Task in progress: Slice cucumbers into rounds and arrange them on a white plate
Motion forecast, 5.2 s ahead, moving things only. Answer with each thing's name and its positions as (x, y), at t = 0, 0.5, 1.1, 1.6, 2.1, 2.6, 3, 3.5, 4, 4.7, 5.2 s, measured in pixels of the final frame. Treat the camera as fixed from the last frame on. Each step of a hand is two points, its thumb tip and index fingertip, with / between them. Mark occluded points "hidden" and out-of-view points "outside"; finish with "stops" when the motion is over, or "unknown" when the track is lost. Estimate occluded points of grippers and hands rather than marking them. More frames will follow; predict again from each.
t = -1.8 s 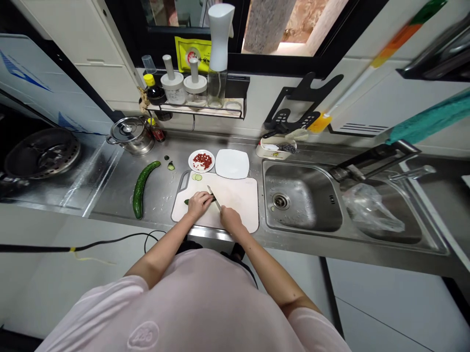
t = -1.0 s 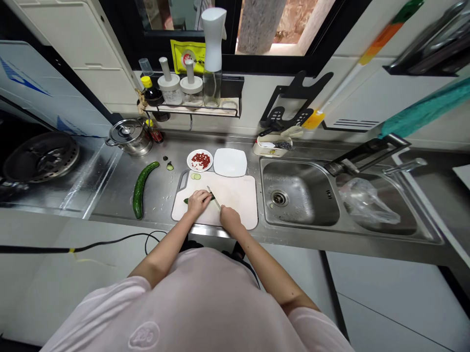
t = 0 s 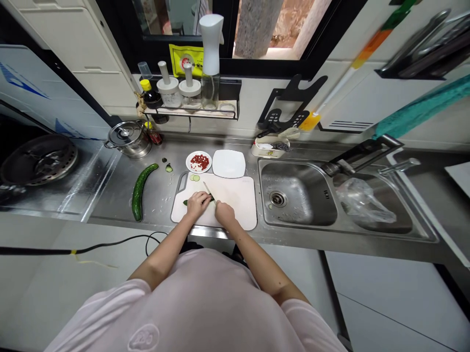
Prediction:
kitchen knife: (211, 195) (216, 203) (212, 196) (217, 206) (212, 197) (213, 199) (218, 207) (221, 204) (221, 201) (220, 202) (220, 205)
left hand: (210, 198)/(211, 197) (209, 198)/(211, 197) (210, 198)/(211, 198) (210, 198)/(211, 197) (210, 198)/(211, 197) (209, 198)/(211, 197) (210, 198)/(211, 197) (210, 198)/(211, 197) (205, 196)/(206, 194) (215, 194)/(205, 179) (216, 192)/(213, 190)
right hand: (220, 208)/(218, 207) (225, 217)/(224, 217) (221, 210)/(219, 209) (227, 220)/(225, 220) (221, 210)/(219, 209) (223, 213)/(221, 212) (228, 221)/(226, 220) (229, 219)/(230, 219) (230, 217)/(231, 212) (229, 218)/(231, 206) (229, 219)/(231, 207)

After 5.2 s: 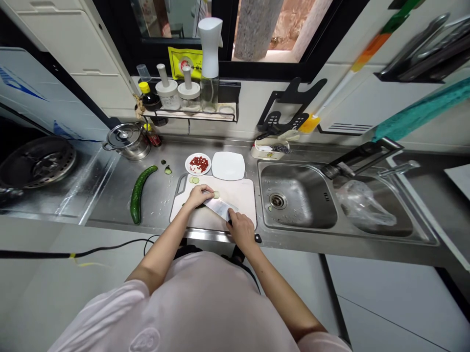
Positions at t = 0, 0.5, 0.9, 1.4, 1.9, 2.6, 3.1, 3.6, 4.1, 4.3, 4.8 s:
kitchen knife: (220, 208) (227, 203) (228, 202) (228, 201) (227, 200) (215, 199) (214, 200) (214, 202) (217, 207) (216, 205) (213, 202)
round cucumber slice: (217, 195) (200, 182) stops
left hand: (215, 195)/(213, 193) (198, 183)/(197, 182) (195, 182)/(196, 179) (196, 181)/(197, 180) (197, 187)/(198, 185) (209, 201)/(210, 200) stops
right hand: (229, 222)/(230, 210) (237, 220)/(238, 213) (237, 220)/(238, 214) (237, 219)/(238, 215) (237, 217)/(237, 211) (225, 215)/(225, 214) (224, 215)/(224, 214) (224, 216)/(223, 216) (228, 222)/(227, 221) (227, 220)/(226, 220) (223, 215)/(222, 215)

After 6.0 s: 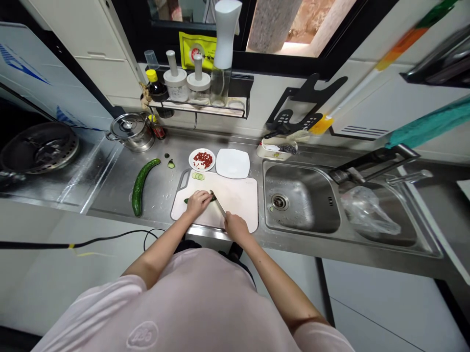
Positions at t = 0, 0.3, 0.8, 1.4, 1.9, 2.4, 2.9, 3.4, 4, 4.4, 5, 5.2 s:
kitchen knife: (219, 204) (216, 200) (219, 204) (217, 202) (216, 203) (217, 204) (216, 202) (215, 200) (219, 207) (216, 201) (212, 194) (216, 201)
right hand: (228, 219)/(227, 219) (225, 215)/(224, 216) (227, 219)/(226, 220) (226, 217)/(225, 217) (226, 217)/(225, 218) (226, 217)/(225, 218) (225, 216)/(224, 216) (225, 216)/(223, 215) (228, 224)/(226, 222) (225, 217)/(223, 216) (222, 211)/(220, 209) (226, 218)/(223, 216)

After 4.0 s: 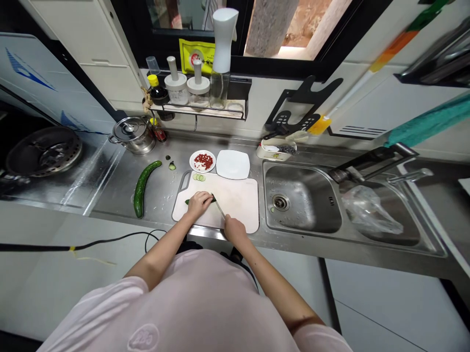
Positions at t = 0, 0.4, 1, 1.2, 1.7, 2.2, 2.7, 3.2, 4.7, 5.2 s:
kitchen knife: (220, 207) (217, 202) (213, 195) (217, 202) (214, 198) (215, 199) (220, 207) (222, 212) (227, 211) (230, 206)
round cucumber slice: hidden hidden hidden hidden hidden hidden hidden hidden (220, 200) (211, 187)
left hand: (212, 199)/(213, 198) (212, 199)/(213, 198) (211, 199)/(213, 198) (211, 198)/(213, 198) (212, 198)/(213, 198) (211, 199)/(213, 198) (211, 198)/(213, 198) (211, 198)/(213, 198) (218, 201)/(218, 197) (209, 187)/(208, 185)
right hand: (229, 224)/(227, 223) (226, 217)/(224, 216) (223, 211)/(221, 209) (227, 218)/(224, 216) (225, 215)/(222, 213) (226, 215)/(223, 213) (230, 225)/(227, 222) (233, 229)/(231, 228) (236, 228)/(239, 216) (241, 226)/(243, 215)

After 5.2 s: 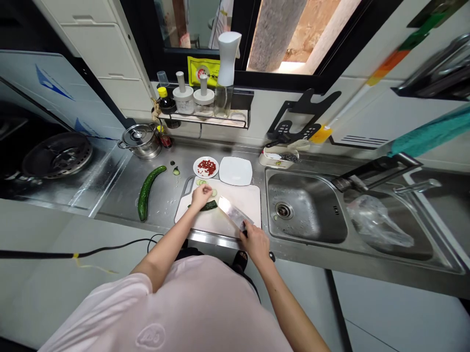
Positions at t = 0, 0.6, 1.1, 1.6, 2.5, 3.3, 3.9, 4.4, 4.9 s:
kitchen knife: (232, 212) (235, 213) (236, 213) (236, 210) (221, 203) (218, 203) (219, 204) (223, 212) (223, 211)
round cucumber slice: (214, 193) (208, 184) stops
left hand: (211, 192)/(211, 190) (204, 184)/(205, 180) (208, 185)/(207, 185) (205, 188)/(206, 186) (214, 204)/(215, 203) stops
right hand: (243, 232)/(245, 222) (245, 234)/(247, 224) (246, 233)/(247, 224) (244, 231)/(245, 222) (229, 219)/(230, 220) (227, 219)/(227, 219) (227, 220)/(227, 220) (232, 227)/(231, 227) (232, 228)/(231, 227)

